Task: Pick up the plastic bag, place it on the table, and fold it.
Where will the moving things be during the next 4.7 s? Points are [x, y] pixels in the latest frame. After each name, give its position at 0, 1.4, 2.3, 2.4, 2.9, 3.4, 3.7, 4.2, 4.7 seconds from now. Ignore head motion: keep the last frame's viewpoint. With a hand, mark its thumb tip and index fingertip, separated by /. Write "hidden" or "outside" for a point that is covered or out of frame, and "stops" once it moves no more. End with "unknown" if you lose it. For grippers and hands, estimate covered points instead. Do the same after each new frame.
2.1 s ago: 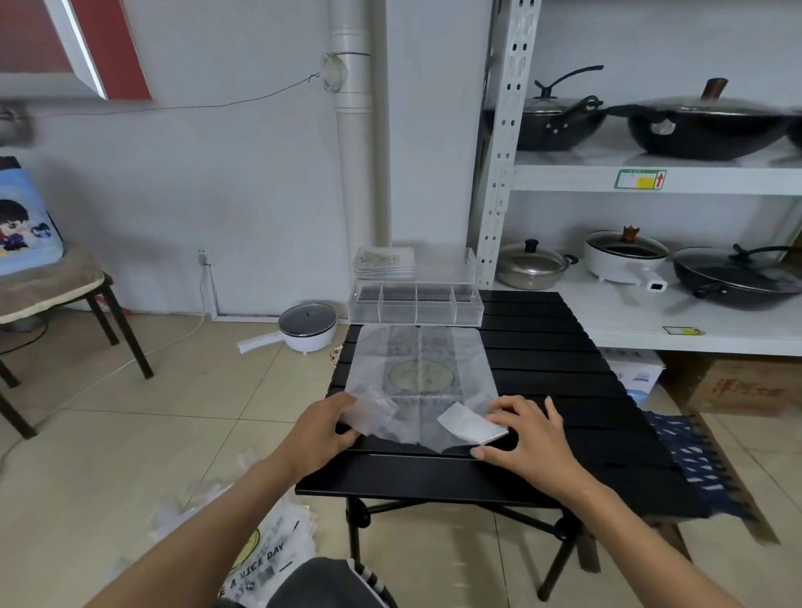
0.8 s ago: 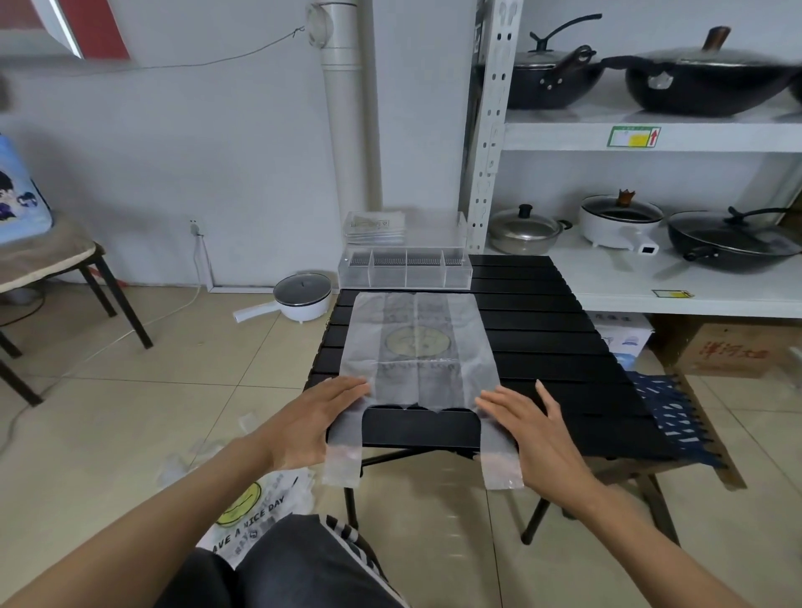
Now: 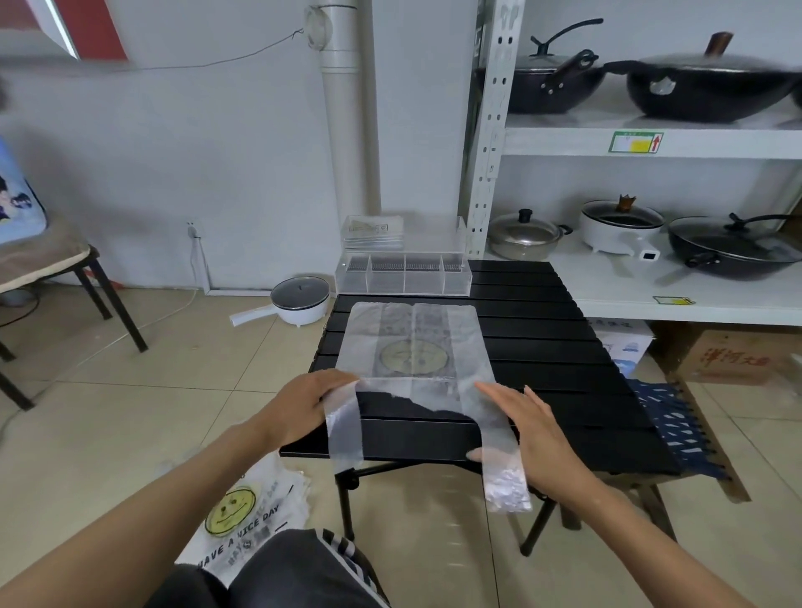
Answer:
white smiley-face plastic bag: [415, 361] [420, 356] [418, 353] [417, 353] [420, 353] [418, 349] [418, 345] [423, 353] [421, 396]
left hand: [344, 392]/[364, 379] [348, 379]/[336, 384] [357, 374]/[358, 364] [363, 370]/[363, 348] [386, 365]/[381, 331] [402, 391]/[413, 386] [386, 381]/[402, 380] [386, 400]/[384, 396] [356, 400]/[374, 386]
right hand: [466, 452]/[473, 384] [481, 385]/[481, 393] [475, 368]/[468, 371] [479, 359]/[472, 365] [474, 358]/[471, 343] [423, 396]/[420, 393] [441, 390]/[439, 383] [446, 410]/[434, 390] [455, 407]/[453, 388]

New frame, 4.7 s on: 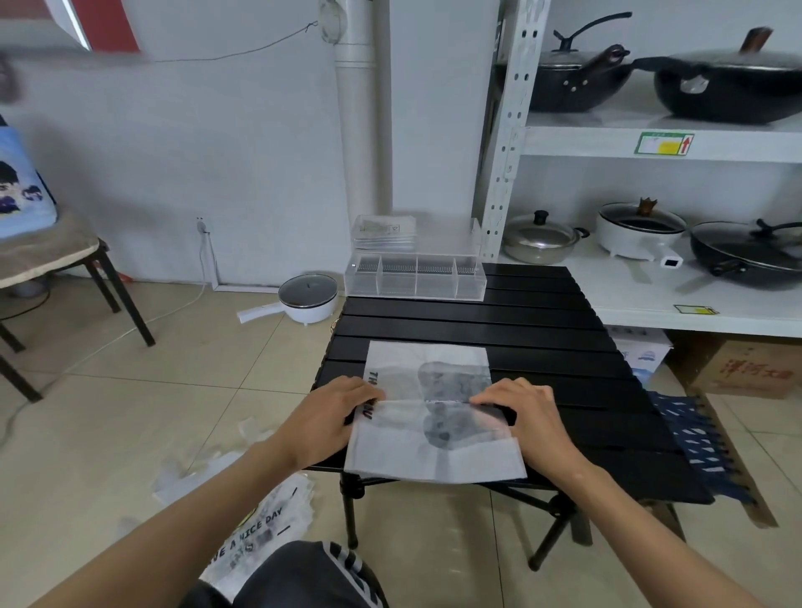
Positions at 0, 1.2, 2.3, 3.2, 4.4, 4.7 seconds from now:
white smiley-face plastic bag: [432, 409] [427, 371] [429, 367] [410, 384] [417, 385] [417, 386]
left hand: [365, 411]/[383, 396] [404, 393]/[403, 382] [417, 404]/[428, 393] [377, 399]/[378, 395] [391, 394]/[390, 373] [387, 396]/[390, 374]
right hand: [468, 421]/[467, 401] [467, 392]/[458, 393] [481, 410]/[474, 399] [442, 402]/[454, 418] [442, 397]/[454, 372] [451, 416]/[456, 366]

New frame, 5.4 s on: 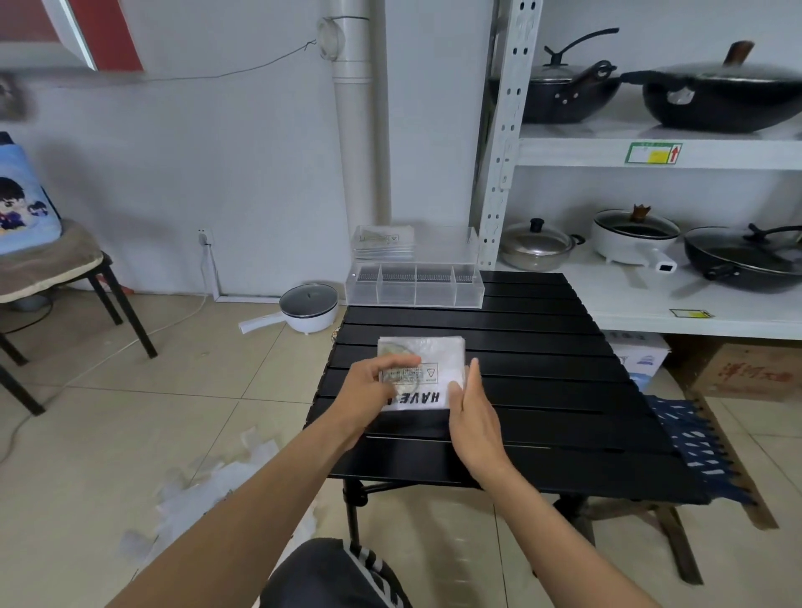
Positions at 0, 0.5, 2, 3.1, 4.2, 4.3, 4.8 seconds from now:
white smiley-face plastic bag: [421, 372] [404, 298] [438, 250] [427, 245] [438, 249] stops
left hand: [393, 399]/[420, 366] [373, 317]/[400, 281] [417, 243]/[410, 239] [402, 230]/[420, 231] [186, 399]/[192, 386] [163, 429]/[167, 417] [148, 500]/[144, 509]
right hand: [454, 381]/[473, 354] [437, 297]/[421, 277] [465, 234]/[461, 236] [454, 236]/[449, 235] [229, 377]/[226, 377] [214, 398]/[212, 400] [208, 467]/[210, 471]

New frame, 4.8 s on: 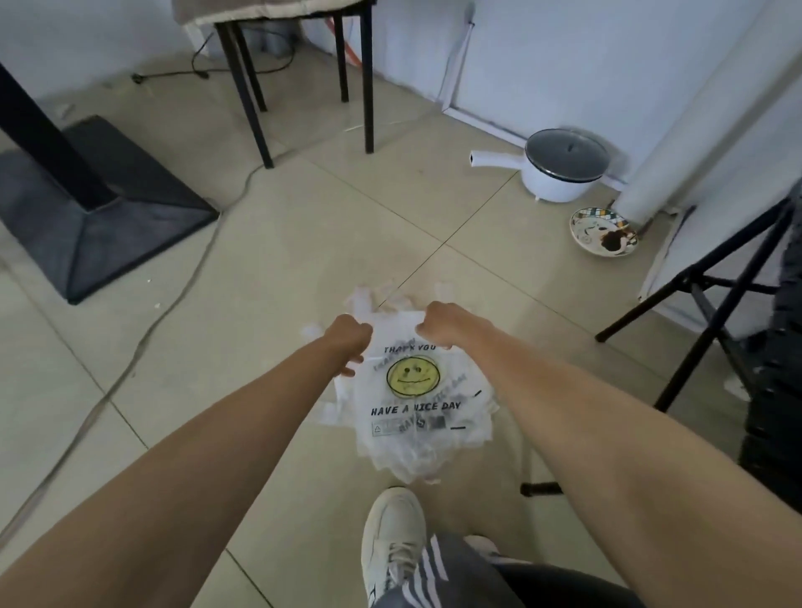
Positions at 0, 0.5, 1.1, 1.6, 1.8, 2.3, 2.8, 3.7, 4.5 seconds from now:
white smiley-face plastic bag: [412, 379] [413, 374] [408, 383] [408, 369] [410, 361] [418, 354] [446, 317] outside outside
left hand: [367, 329]/[356, 331] [360, 353]/[362, 352] [373, 359]/[371, 353] [377, 341]/[376, 340] [381, 337]/[384, 333] [399, 319]/[404, 311] [402, 245]/[394, 286] outside outside
right hand: [433, 326]/[435, 333] [457, 345]/[456, 348] [459, 355]/[461, 349] [453, 340]/[455, 348] [456, 310]/[459, 326] [433, 318]/[437, 330] [475, 230]/[470, 254] outside outside

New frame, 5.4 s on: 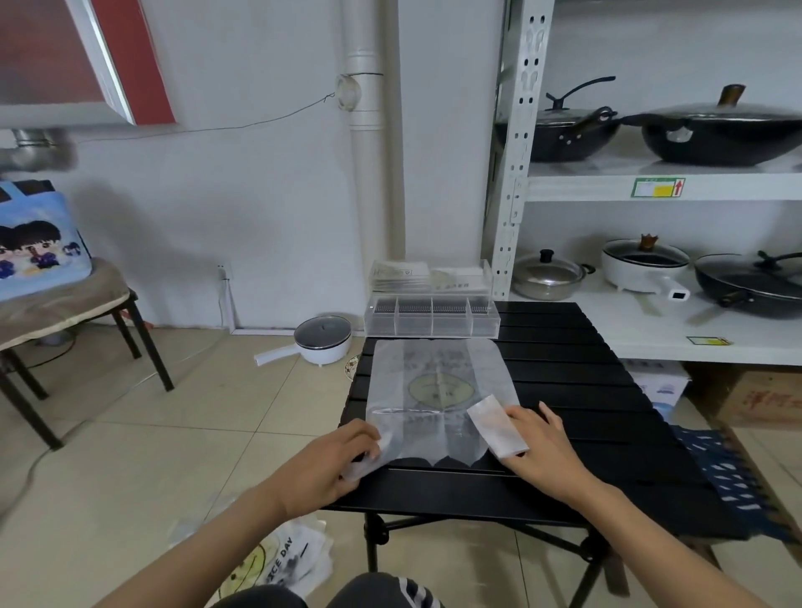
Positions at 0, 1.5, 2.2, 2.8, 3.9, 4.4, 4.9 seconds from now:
white smiley-face plastic bag: [439, 395] [447, 409] [447, 414] [439, 421] [436, 407] [435, 404] [429, 402]
left hand: [358, 475]/[375, 460] [364, 475]/[386, 460] [398, 502]/[405, 438] [360, 453]/[388, 450] [367, 441]/[368, 442] [396, 425]/[388, 399] [409, 432]/[392, 379]
right hand: [491, 441]/[485, 415] [522, 514]/[512, 463] [532, 539]/[513, 457] [504, 496]/[505, 435] [498, 444]/[507, 431] [500, 446]/[489, 436] [485, 397]/[477, 382]

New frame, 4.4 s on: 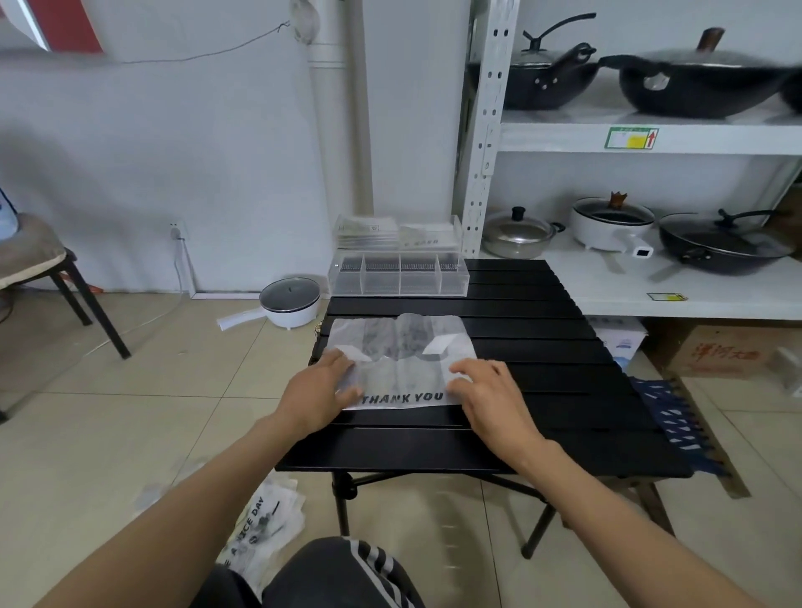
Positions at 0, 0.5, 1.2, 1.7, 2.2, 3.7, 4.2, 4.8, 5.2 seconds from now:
white smiley-face plastic bag: [401, 362] [395, 360] [399, 356] [400, 359] [398, 355] [388, 381] [386, 385] [394, 384] [394, 383]
left hand: [361, 385]/[353, 358] [374, 391]/[356, 339] [397, 407]/[401, 400] [402, 396]/[416, 382] [386, 421]/[380, 408] [331, 387]/[320, 357] [334, 394]/[334, 384] [334, 400]/[338, 377] [334, 401]/[337, 377]
right hand: [465, 402]/[454, 392] [452, 354]/[445, 340] [433, 399]/[424, 397] [429, 407]/[425, 389] [432, 410]/[426, 408] [450, 385]/[463, 357] [434, 350]/[431, 332] [377, 312]/[388, 354] [352, 320]/[363, 347]

